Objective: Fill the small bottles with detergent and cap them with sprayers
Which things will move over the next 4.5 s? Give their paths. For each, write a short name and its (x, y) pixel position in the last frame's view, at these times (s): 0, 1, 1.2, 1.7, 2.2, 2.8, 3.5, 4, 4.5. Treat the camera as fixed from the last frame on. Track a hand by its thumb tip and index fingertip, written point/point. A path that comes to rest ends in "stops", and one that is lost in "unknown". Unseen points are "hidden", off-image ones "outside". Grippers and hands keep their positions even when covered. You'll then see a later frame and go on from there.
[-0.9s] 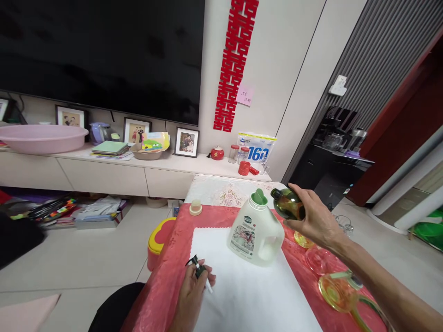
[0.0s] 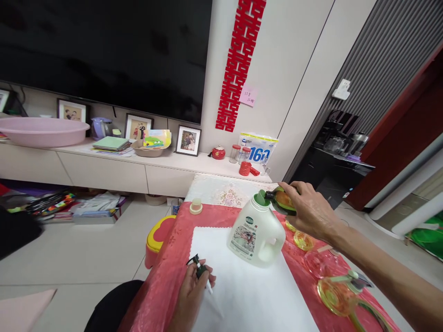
dark green round bottle: (284, 201) (284, 200) (284, 200) (284, 199) (283, 196) (280, 191) (280, 185) (299, 217) (280, 316)
black pump head with tube: (199, 267) (199, 267) (199, 268) (199, 268) (199, 268) (199, 267) (199, 266) (195, 263) (199, 258)
left hand: (210, 269)/(204, 264) (209, 269)/(205, 264) (209, 269)/(205, 264) (209, 268)/(205, 264) (208, 269)/(205, 264) (209, 269)/(205, 264) (208, 270)/(206, 264) (203, 267)/(202, 263) (209, 260)/(205, 259)
right hand: (294, 211)/(280, 185) (296, 210)/(278, 186) (297, 210)/(278, 187) (299, 208)/(277, 187) (299, 203)/(274, 187) (297, 196)/(271, 186) (288, 192)/(268, 186) (303, 230)/(296, 199) outside/(277, 287)

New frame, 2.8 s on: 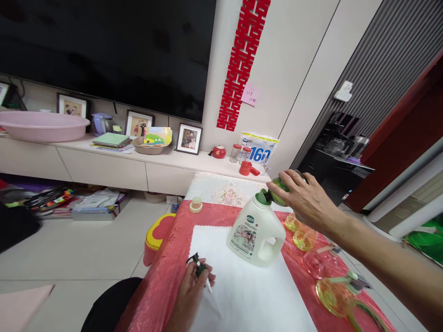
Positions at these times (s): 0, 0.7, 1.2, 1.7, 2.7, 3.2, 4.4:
dark green round bottle: (281, 191) (281, 185) (301, 217) (279, 315) (249, 328) outside outside
black pump head with tube: (199, 266) (198, 265) (195, 261) (199, 256) (220, 287) (225, 296) (223, 297)
left hand: (209, 267)/(204, 262) (207, 268)/(205, 262) (202, 265)/(201, 261) (209, 258)/(205, 257) (231, 300)/(225, 282) (236, 311)/(233, 292) (236, 312)/(225, 290)
right hand: (298, 196)/(272, 186) (290, 192)/(270, 185) (304, 230)/(298, 199) outside/(276, 286) outside/(253, 292) outside/(251, 294) outside/(246, 299)

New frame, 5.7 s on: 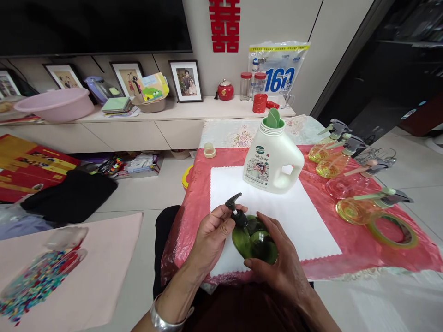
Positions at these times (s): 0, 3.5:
dark green round bottle: (254, 241) (223, 138)
black pump head with tube: (236, 210) (221, 122)
grey trigger sprayer head: (395, 197) (409, 195)
left hand: (239, 220)/(239, 207) (234, 227)/(229, 219)
right hand: (251, 254)/(257, 214) (345, 206)/(384, 207)

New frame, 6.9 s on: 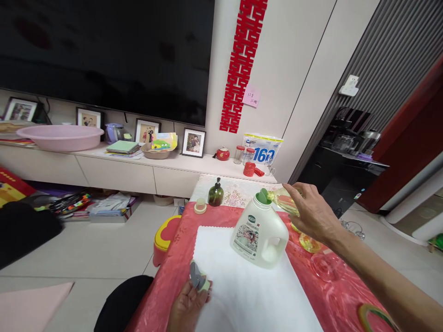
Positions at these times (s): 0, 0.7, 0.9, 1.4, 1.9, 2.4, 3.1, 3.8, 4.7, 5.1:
clear yellow spray bottle: (286, 201) (284, 200) (285, 199) (284, 196) (284, 190) (282, 182) (303, 220) outside outside outside
grey trigger sprayer head: (198, 278) (198, 278) (197, 277) (197, 277) (197, 277) (198, 277) (197, 276) (198, 271) (222, 294) (223, 297)
left hand: (207, 288)/(203, 277) (206, 288)/(203, 277) (206, 289)/(203, 277) (206, 287)/(203, 277) (206, 287)/(203, 277) (205, 288)/(203, 277) (205, 286)/(202, 278) (208, 277)/(204, 273) (235, 320)/(231, 299) (238, 326)/(234, 304)
right hand: (298, 210)/(285, 186) (302, 207)/(281, 186) (303, 206)/(281, 185) (303, 201)/(277, 184) (301, 194)/(275, 182) (284, 186)/(271, 181) (303, 229)/(298, 201) outside/(277, 306) outside/(265, 316) outside/(267, 318)

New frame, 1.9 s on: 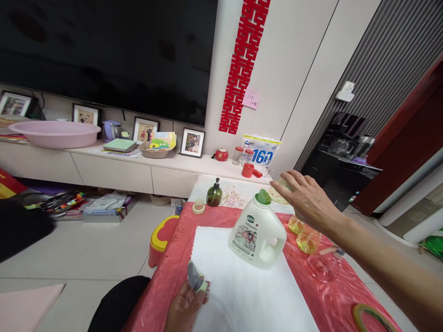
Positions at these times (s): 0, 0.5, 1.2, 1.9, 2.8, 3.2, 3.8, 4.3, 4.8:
clear yellow spray bottle: (282, 191) (281, 184) (301, 221) outside outside outside outside outside outside
grey trigger sprayer head: (195, 278) (196, 278) (195, 276) (197, 271) (221, 294) (222, 297) (229, 299) (219, 292) (225, 297)
left hand: (204, 288)/(201, 278) (204, 288)/(201, 278) (204, 286)/(200, 278) (207, 277)/(203, 273) (234, 319)/(229, 299) (237, 326)/(233, 304) outside/(239, 312) (232, 315)/(230, 302) outside/(235, 316)
right hand: (299, 195)/(274, 183) (283, 187)/(270, 182) (302, 229)/(297, 202) outside/(275, 305) outside/(263, 316) outside/(266, 317) outside outside/(250, 326) outside

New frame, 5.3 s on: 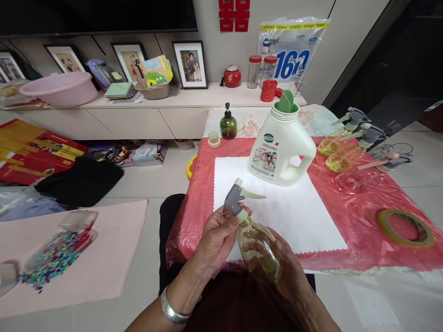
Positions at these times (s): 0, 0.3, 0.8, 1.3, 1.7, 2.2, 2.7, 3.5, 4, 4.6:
clear yellow spray bottle: (260, 250) (258, 249) (256, 248) (253, 248) (254, 248) (252, 249) (252, 248) (251, 250) (250, 250) (254, 257)
right hand: (274, 242)/(254, 228) (271, 242)/(256, 225) (268, 241)/(254, 223) (265, 240)/(251, 225) (268, 236)/(249, 227) (265, 238)/(249, 228) (266, 234)/(245, 227) (263, 234)/(244, 230) (263, 235)/(243, 228) (267, 234)/(241, 242)

